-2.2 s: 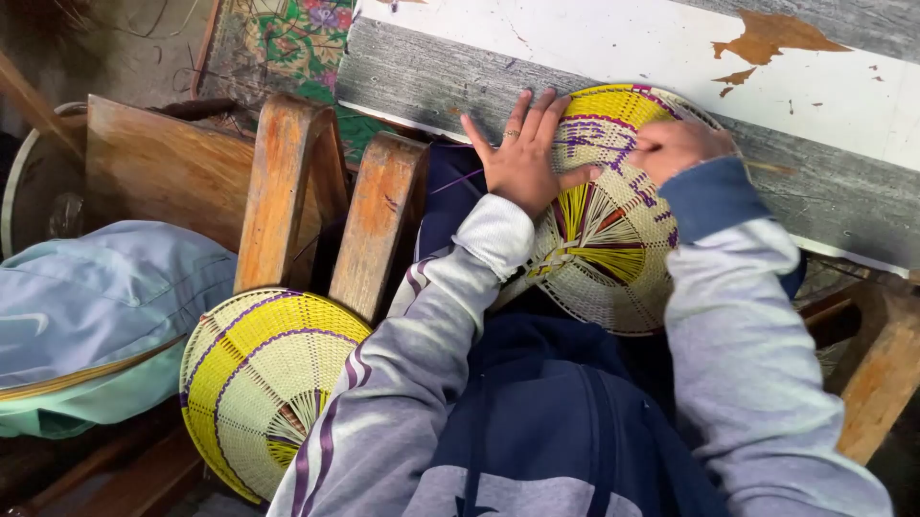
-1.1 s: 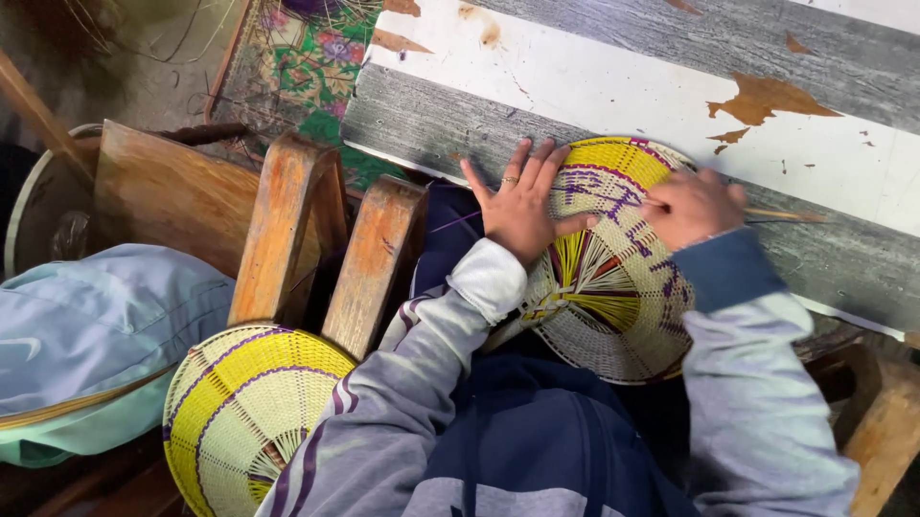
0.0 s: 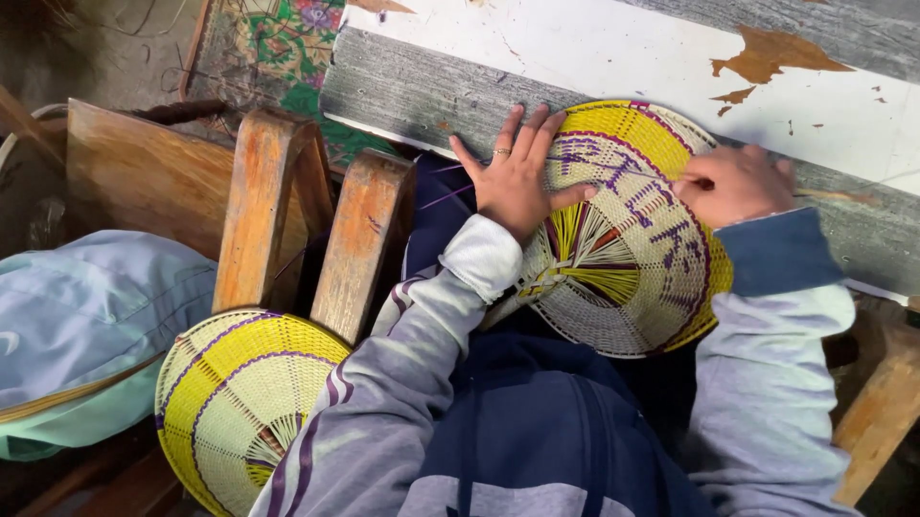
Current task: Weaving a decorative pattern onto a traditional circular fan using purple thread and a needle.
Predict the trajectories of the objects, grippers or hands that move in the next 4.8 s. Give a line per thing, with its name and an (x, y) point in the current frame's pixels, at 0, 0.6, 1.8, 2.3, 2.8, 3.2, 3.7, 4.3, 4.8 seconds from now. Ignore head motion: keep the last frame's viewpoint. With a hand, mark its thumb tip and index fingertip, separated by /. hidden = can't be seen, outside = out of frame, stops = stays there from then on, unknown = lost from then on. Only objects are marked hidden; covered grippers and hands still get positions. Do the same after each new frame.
thin wooden needle: (816, 194) (761, 191) (752, 204) (758, 209) (754, 206) (752, 200) hidden hidden hidden
purple thread: (654, 178) (817, 197) (800, 216) (804, 210) (804, 203) (805, 196) (800, 194) (807, 190) (808, 190)
right hand: (678, 180)/(682, 193) (619, 174)/(650, 183) (629, 168)/(649, 177) (628, 171)/(650, 176) (606, 160)/(642, 173) (611, 164)/(640, 170) (622, 168)/(649, 177) (617, 167)/(643, 177) (618, 169)/(635, 176)

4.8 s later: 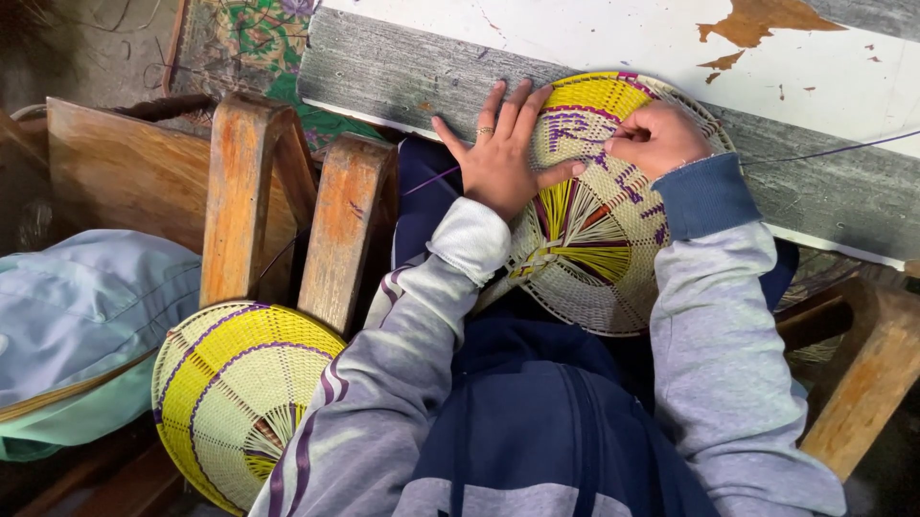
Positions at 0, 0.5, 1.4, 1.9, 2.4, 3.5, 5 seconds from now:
thin wooden needle: hidden hidden hidden hidden (720, 298) (714, 358) (718, 340)
purple thread: (798, 157) (797, 158) (829, 153) (846, 151) (839, 215) hidden hidden
left hand: (587, 171)/(546, 86) (587, 171)/(546, 87) (575, 141)/(573, 40) (578, 137)/(574, 39) (599, 176)/(605, 133) (469, 266)/(464, 196) (523, 317)/(524, 307)
right hand: (604, 145)/(622, 151) (606, 145)/(621, 151) (599, 146)/(612, 148) (600, 154)/(606, 155) (614, 259)/(625, 255) (619, 328)/(623, 326) (616, 331)/(621, 324)

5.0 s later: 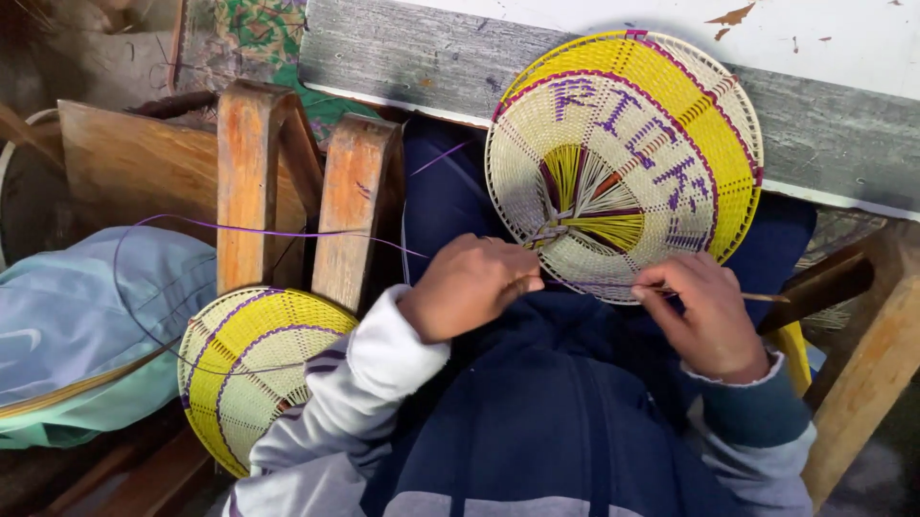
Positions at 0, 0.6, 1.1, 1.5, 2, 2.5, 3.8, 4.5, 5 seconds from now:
thin wooden needle: (742, 296) (737, 292) (754, 302) (719, 281) (711, 278) (760, 192) (697, 120) (696, 123) (701, 127)
long purple thread: (187, 220) (154, 205) (189, 170) (143, 119) (212, 177) (223, 192) (223, 218) stops
left hand: (539, 284)/(540, 274) (604, 295)/(581, 286) (574, 291)/(555, 278) (578, 296)/(578, 247) (600, 307)/(589, 285) (570, 145)/(579, 146) (577, 97)/(569, 102) (579, 91)/(556, 89) (584, 95)/(558, 86)
right hand: (635, 294)/(639, 285) (625, 293)/(632, 288) (647, 301)/(650, 297) (602, 294)/(610, 286) (607, 288)/(612, 283) (622, 180)/(643, 154) (614, 94)/(619, 88) (607, 95)/(616, 93) (607, 95)/(617, 96)

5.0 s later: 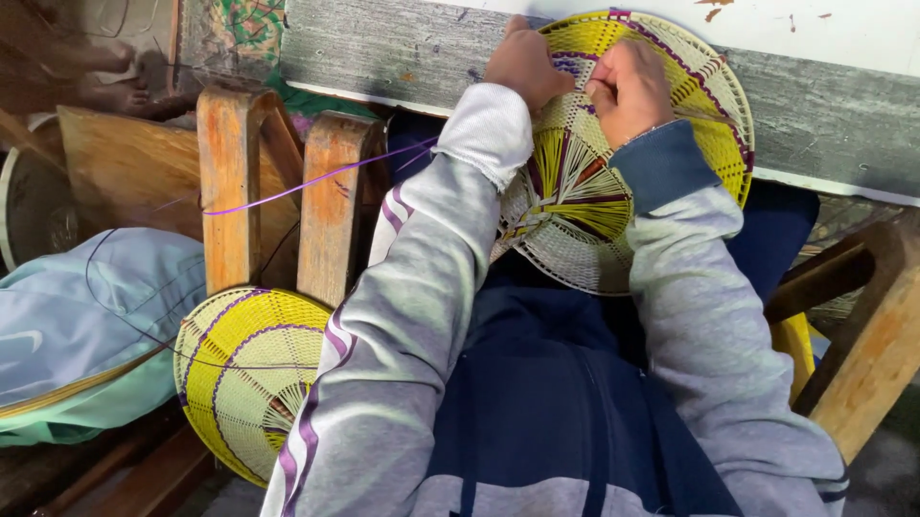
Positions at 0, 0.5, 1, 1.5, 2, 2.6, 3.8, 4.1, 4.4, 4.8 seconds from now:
thin wooden needle: (693, 113) (709, 110) (696, 118) (697, 110) (587, 80) hidden hidden hidden hidden hidden
right hand: (595, 82)/(604, 83) (626, 84)/(616, 80) (609, 83)/(607, 87) (592, 92)/(593, 91) (571, 93)/(579, 76) (605, 88)/(624, 74) (609, 96)/(621, 97) (608, 96)/(619, 95) (620, 96)/(631, 95) (624, 96)/(637, 97)

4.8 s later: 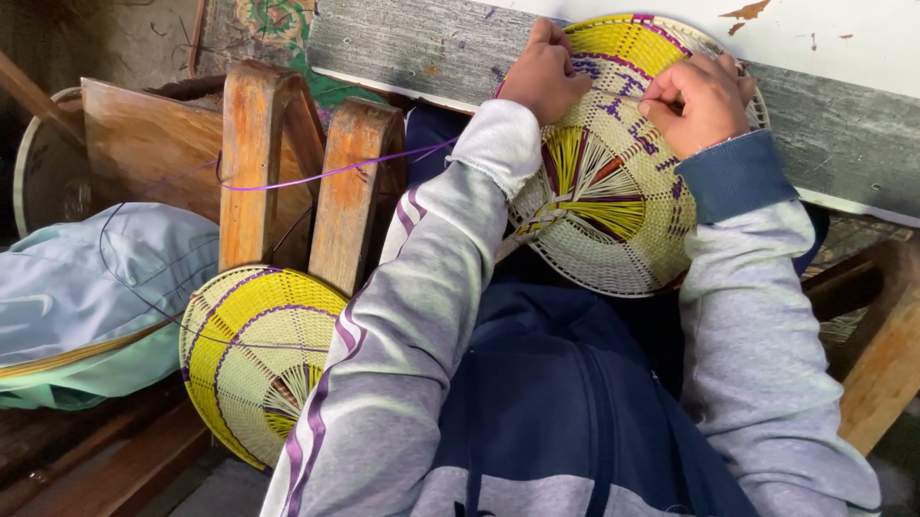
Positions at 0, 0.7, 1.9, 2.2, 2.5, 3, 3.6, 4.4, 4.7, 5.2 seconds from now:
left hand: (593, 77)/(567, 87) (592, 84)/(574, 72) (579, 92)/(576, 53) (597, 86)/(574, 58) (589, 133)/(570, 77) (586, 136)/(565, 80) (595, 87)/(600, 90) (590, 90)/(593, 96) (577, 88)/(592, 84) (606, 103)/(604, 99)
right hand: (644, 104)/(657, 105) (643, 104)/(654, 104) (644, 105)/(653, 101) (651, 97)/(660, 97) (594, 92)/(622, 105) (601, 104)/(610, 105) (604, 99)/(621, 105) (630, 101)/(655, 108) (623, 101)/(657, 116) (620, 102)/(656, 96)

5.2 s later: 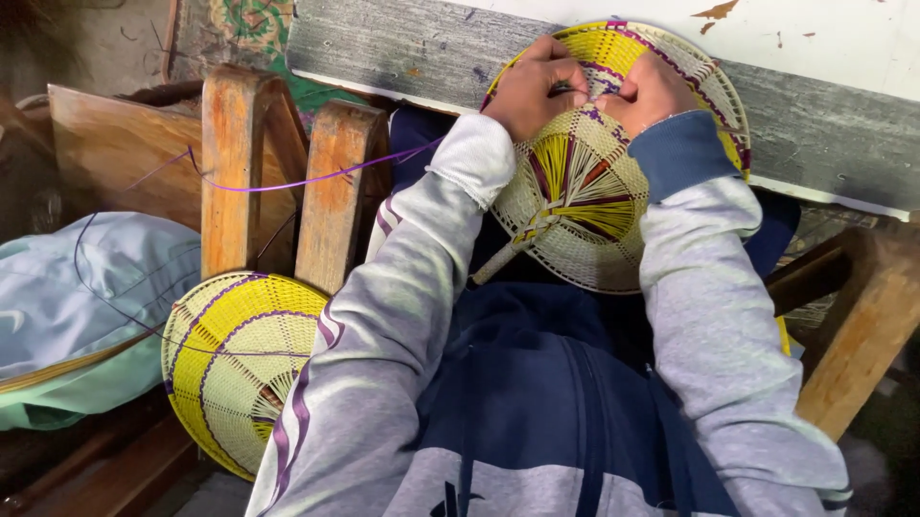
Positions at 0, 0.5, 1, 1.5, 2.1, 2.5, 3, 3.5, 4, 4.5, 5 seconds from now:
long purple thread: (211, 184) (193, 90) (187, 91) (187, 90) (184, 89) (184, 90) (191, 76) (208, 52) (211, 50) (207, 48) (446, 103)
left hand: (585, 99)/(584, 96) (573, 97)/(578, 77) (577, 92)/(569, 58) (580, 97)/(571, 63) (579, 90)/(570, 55) (570, 92)/(573, 55) (575, 128)/(563, 62) (570, 119)/(555, 62) (589, 128)/(558, 60) stops
right hand: (599, 99)/(633, 93) (598, 97)/(628, 95) (597, 97)/(630, 95) (607, 100)/(638, 99) (629, 97)/(646, 96) (628, 97)/(648, 95) (587, 100)/(605, 112) (677, 91)/(682, 117) (605, 98)/(623, 93) (628, 69)/(673, 110) (698, 109)/(719, 115)

